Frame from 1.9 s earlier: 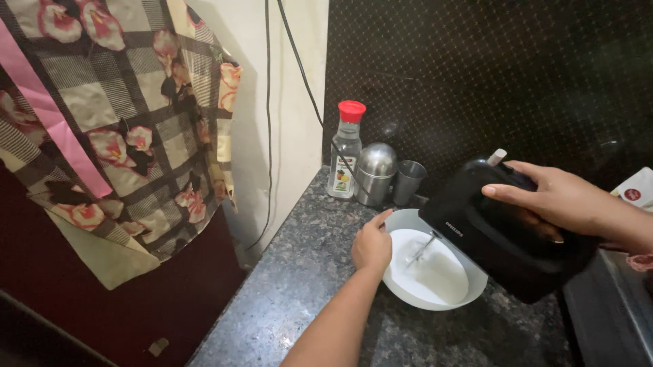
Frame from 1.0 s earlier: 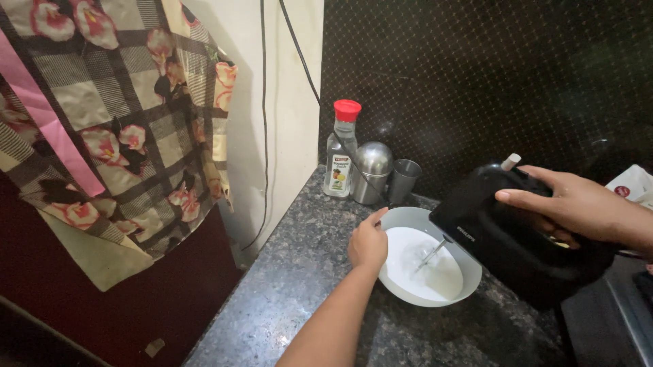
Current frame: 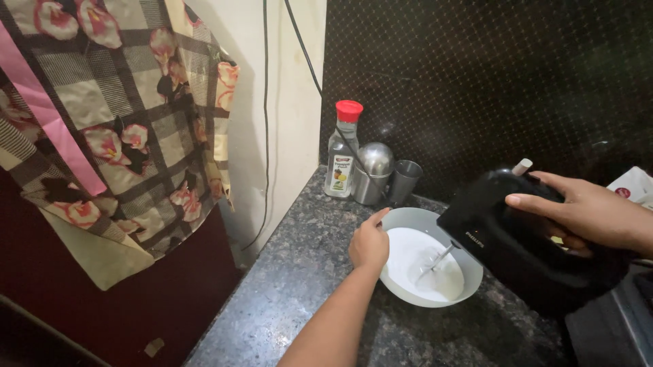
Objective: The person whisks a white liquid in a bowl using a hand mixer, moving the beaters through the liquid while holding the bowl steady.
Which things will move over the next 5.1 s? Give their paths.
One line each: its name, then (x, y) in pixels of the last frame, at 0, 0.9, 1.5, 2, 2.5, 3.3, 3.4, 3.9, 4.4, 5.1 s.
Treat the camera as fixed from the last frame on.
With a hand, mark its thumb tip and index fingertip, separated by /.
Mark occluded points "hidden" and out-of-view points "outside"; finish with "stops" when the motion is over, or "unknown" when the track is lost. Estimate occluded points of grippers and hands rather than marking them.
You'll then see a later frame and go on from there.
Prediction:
black electric hand mixer: (531, 243) (506, 239) (519, 241) (496, 232) (537, 248) (501, 233) (505, 235) (538, 247) (509, 235) (531, 244)
right hand: (510, 200)/(526, 189) (485, 196)/(512, 173) (499, 198)/(516, 185) (478, 192)/(501, 170) (515, 202)/(529, 203) (482, 189)/(498, 184) (486, 193)/(506, 182) (517, 201)/(529, 200) (488, 192)/(499, 186) (507, 202)/(516, 200)

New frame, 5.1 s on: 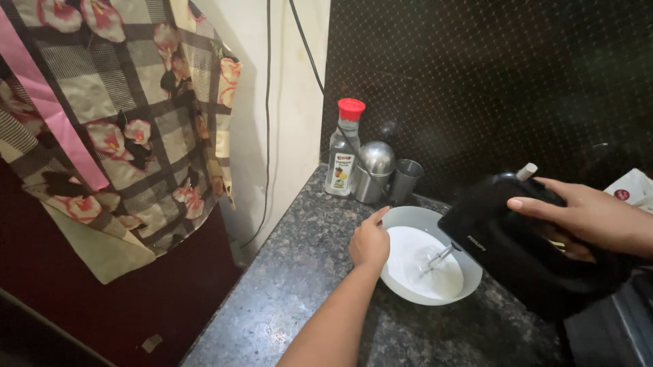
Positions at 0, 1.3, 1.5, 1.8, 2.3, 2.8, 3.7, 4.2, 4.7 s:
black electric hand mixer: (532, 246) (536, 247) (538, 244) (517, 234) (509, 235) (541, 246) (498, 238) stops
right hand: (510, 203)/(517, 201) (522, 206)/(546, 196) (517, 201)/(533, 207) (494, 190)/(502, 187) (487, 196)/(499, 182) (519, 202)/(529, 200) (480, 196)/(492, 156) (482, 194)/(493, 157) (484, 191)/(497, 156)

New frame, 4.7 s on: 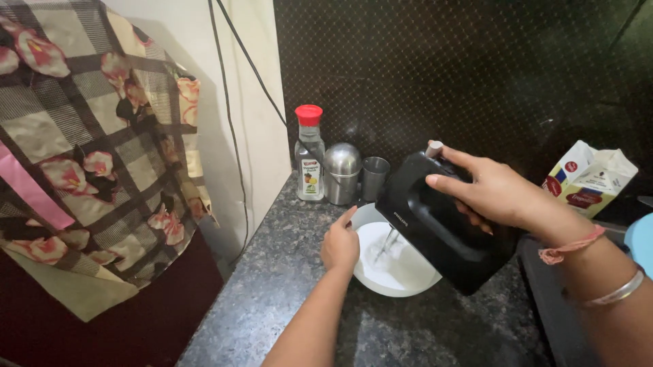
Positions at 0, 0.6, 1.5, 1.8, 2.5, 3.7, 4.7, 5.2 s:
black electric hand mixer: (446, 221) (448, 223) (448, 223) (455, 229) (445, 225) (439, 225) (464, 227) (441, 217)
right hand: (426, 181)/(438, 147) (428, 181)/(441, 147) (431, 182)/(448, 149) (430, 190)/(446, 152) (416, 178)/(449, 161) (407, 181)/(443, 203) (432, 184)/(474, 196) (409, 178)/(443, 191)

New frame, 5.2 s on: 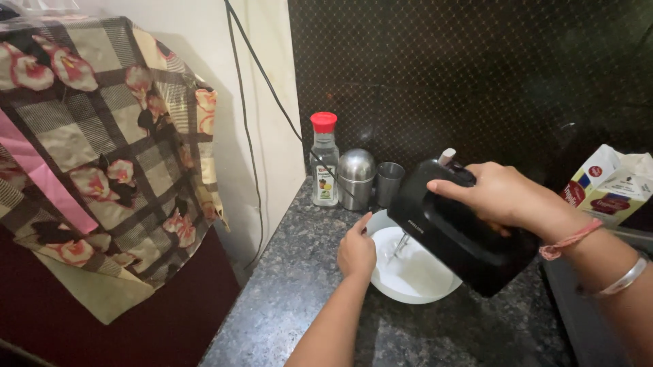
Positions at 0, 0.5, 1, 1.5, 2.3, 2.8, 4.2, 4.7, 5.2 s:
black electric hand mixer: (460, 226) (477, 226) (470, 220) (447, 222) (435, 218) (434, 221) (467, 226) (481, 227) (471, 227)
left hand: (362, 233)/(368, 213) (369, 218)/(365, 211) (483, 200)/(444, 184) (476, 183)/(415, 162) (468, 177)/(403, 164) (464, 175)/(397, 165) (464, 193)/(406, 173) (360, 219)/(361, 208) (357, 237)/(358, 222)
right hand: (428, 186)/(462, 200) (446, 186)/(482, 182) (455, 179)/(458, 180) (484, 153)/(464, 154) (462, 227)/(468, 182) (476, 235)/(497, 189) (454, 196)/(466, 203) (469, 197)/(485, 204) (460, 200)/(477, 202)

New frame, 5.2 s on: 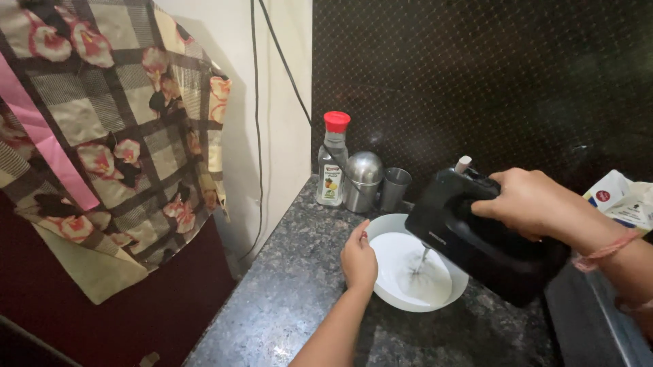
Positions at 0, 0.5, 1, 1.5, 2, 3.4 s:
black electric hand mixer: (486, 236) (478, 237) (489, 235) (488, 235) (486, 238) (467, 237)
right hand: (477, 207)/(494, 210) (473, 209)/(486, 209) (480, 208)/(495, 208) (482, 209)/(497, 211) (477, 212)/(493, 207) (468, 212)/(480, 213)

